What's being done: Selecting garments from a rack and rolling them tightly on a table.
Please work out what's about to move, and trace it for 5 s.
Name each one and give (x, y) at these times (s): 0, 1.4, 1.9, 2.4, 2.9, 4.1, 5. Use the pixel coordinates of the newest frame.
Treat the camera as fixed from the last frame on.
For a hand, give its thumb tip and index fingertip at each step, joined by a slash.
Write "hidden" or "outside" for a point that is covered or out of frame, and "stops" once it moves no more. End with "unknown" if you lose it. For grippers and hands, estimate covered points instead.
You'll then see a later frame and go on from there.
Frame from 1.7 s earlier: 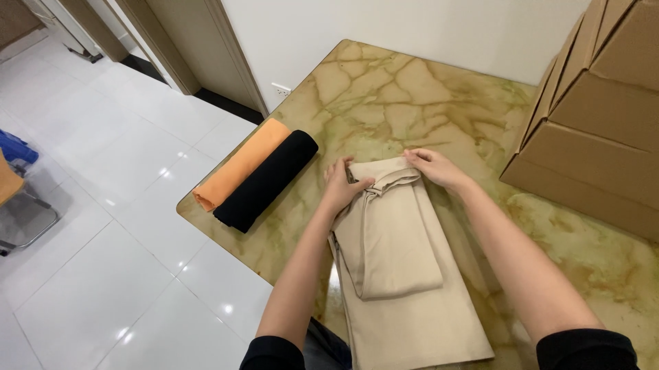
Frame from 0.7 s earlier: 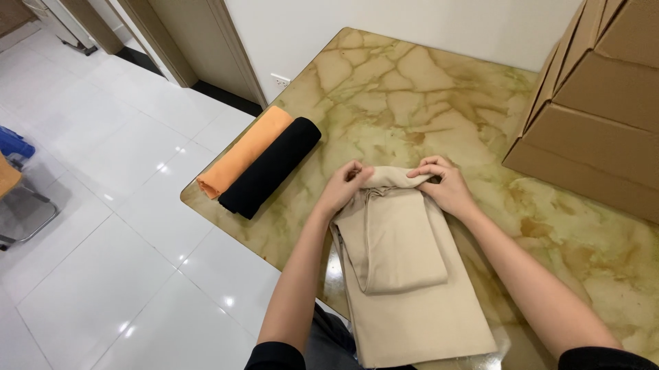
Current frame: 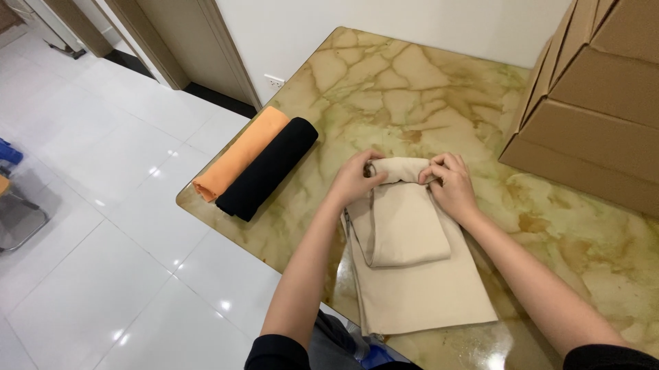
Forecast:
beige trousers: (412, 238) (408, 208) (398, 209) (389, 207) (391, 213) (387, 209) (349, 206)
left hand: (387, 176)/(382, 155) (375, 191)/(367, 174) (357, 179)/(356, 183) (374, 191)/(365, 157) (382, 212)/(371, 175) (381, 216)/(369, 190) (347, 231)/(337, 196)
right hand: (427, 178)/(422, 181) (419, 155)/(412, 136) (383, 175)/(382, 145) (396, 184)/(390, 156) (397, 203)/(390, 167) (396, 217)/(383, 184) (372, 213)/(356, 179)

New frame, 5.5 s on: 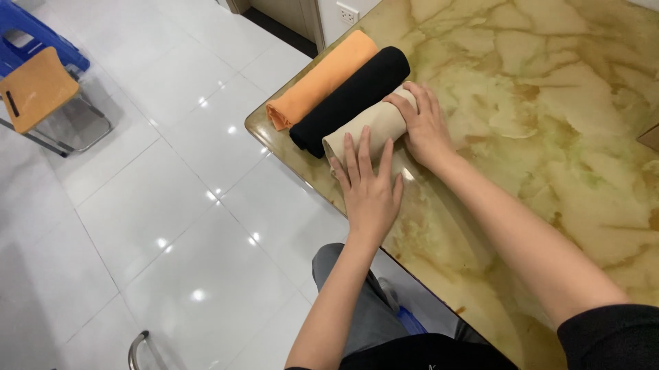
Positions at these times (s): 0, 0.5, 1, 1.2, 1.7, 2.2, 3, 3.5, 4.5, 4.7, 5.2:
beige trousers: (371, 127) (368, 122) (386, 121) (386, 121) (386, 121) hidden hidden hidden hidden hidden hidden
left hand: (397, 175)/(388, 139) (401, 178)/(395, 148) (427, 188)/(427, 152) (427, 188)/(429, 160) (511, 243)/(538, 220) outside unknown
right hand: (410, 131)/(385, 97) (408, 124)/(427, 69) (611, 255)/(616, 221) (619, 260)/(630, 227) (598, 255)/(607, 234) outside unknown

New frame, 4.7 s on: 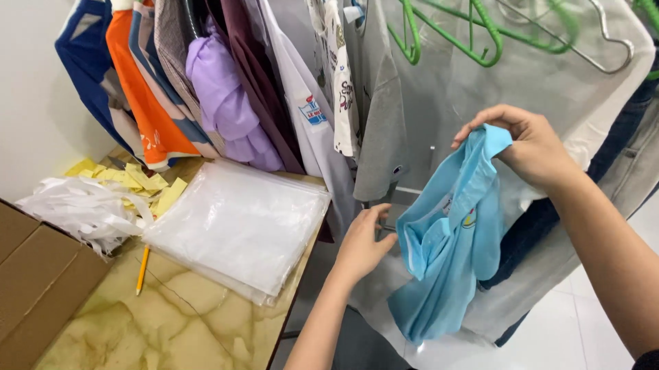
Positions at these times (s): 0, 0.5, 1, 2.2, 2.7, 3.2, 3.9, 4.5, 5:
light blue polo shirt: (453, 236) (477, 236) (425, 254) (421, 269) (431, 268) (441, 276) (428, 283) (440, 274) (439, 269)
left hand: (396, 235)/(391, 209) (403, 256)/(402, 255) (347, 211)/(344, 214) (342, 203)/(338, 202) (366, 217)/(363, 223) (408, 248)/(422, 244) (419, 246)/(425, 249) (441, 253)/(441, 248) (431, 223)/(436, 235)
right hand: (471, 140)/(472, 129) (515, 157)/(502, 146) (533, 229)/(518, 225) (545, 257)/(525, 246) (527, 217)/(521, 227) (477, 228)/(476, 225) (457, 262)/(461, 236) (463, 242)/(471, 250) (461, 243)/(455, 254)

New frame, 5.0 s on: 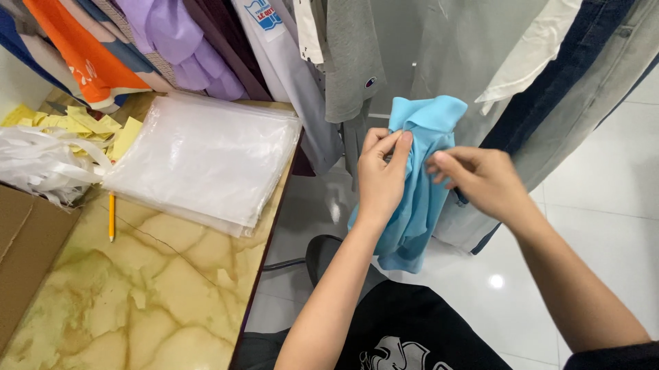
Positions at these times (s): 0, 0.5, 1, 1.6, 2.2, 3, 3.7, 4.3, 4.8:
light blue polo shirt: (417, 185) (420, 178) (427, 188) (440, 191) (446, 216) (440, 203) (416, 164) (428, 194) (435, 183)
left hand: (405, 133)/(411, 147) (407, 140)/(411, 129) (336, 149)/(359, 138) (366, 157)/(388, 160) (371, 181)/(371, 175) (386, 168)/(397, 162) (437, 149)/(426, 128) (408, 163)/(435, 151) (420, 156)/(428, 144)
right hand: (437, 153)/(432, 166) (426, 137)/(423, 136) (519, 113)/(518, 114) (546, 114)/(545, 114) (557, 142)/(549, 163) (516, 116)/(518, 129) (411, 150)/(423, 154) (436, 143)/(437, 120) (447, 147)/(444, 126)

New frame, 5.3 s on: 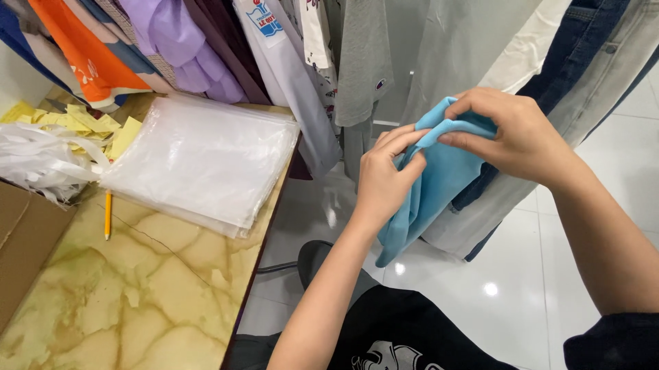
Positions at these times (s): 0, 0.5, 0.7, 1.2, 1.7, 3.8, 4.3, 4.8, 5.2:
light blue polo shirt: (435, 180) (434, 182) (438, 174) (447, 155) (456, 141) (271, 167) outside outside outside
left hand: (418, 155)/(432, 132) (420, 141)/(429, 127) (401, 167)/(407, 155) (394, 209)/(379, 173) (405, 218)/(402, 210) (110, 262)/(107, 261) outside outside outside
right hand: (442, 141)/(444, 122) (438, 136)/(443, 117) (450, 125)/(461, 109) (479, 111)/(489, 91) (486, 75)/(503, 61) unknown

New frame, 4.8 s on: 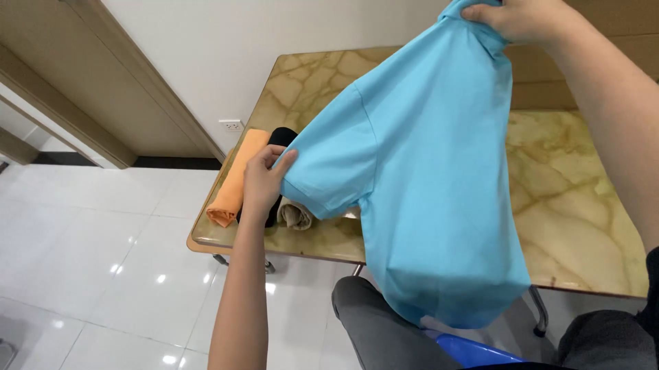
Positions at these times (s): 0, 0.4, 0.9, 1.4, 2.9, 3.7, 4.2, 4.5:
light blue polo shirt: (432, 175) (410, 176) (402, 179) (406, 181) (415, 193) (415, 191) (414, 190) (413, 183)
left hand: (294, 151)/(292, 159) (293, 130)/(292, 137) (300, 136)/(305, 133) (314, 139)/(309, 132) (384, 194)/(359, 157) (351, 187)/(348, 172) (359, 180)/(365, 174) (364, 118)/(351, 118)
right hand: (464, 11)/(471, 3) (416, 48)/(417, 49) (402, 87)/(405, 81) (410, 126)/(409, 114) (424, 157)/(427, 122) (392, 186)/(387, 184) (424, 134)/(420, 128) (428, 82)/(432, 93)

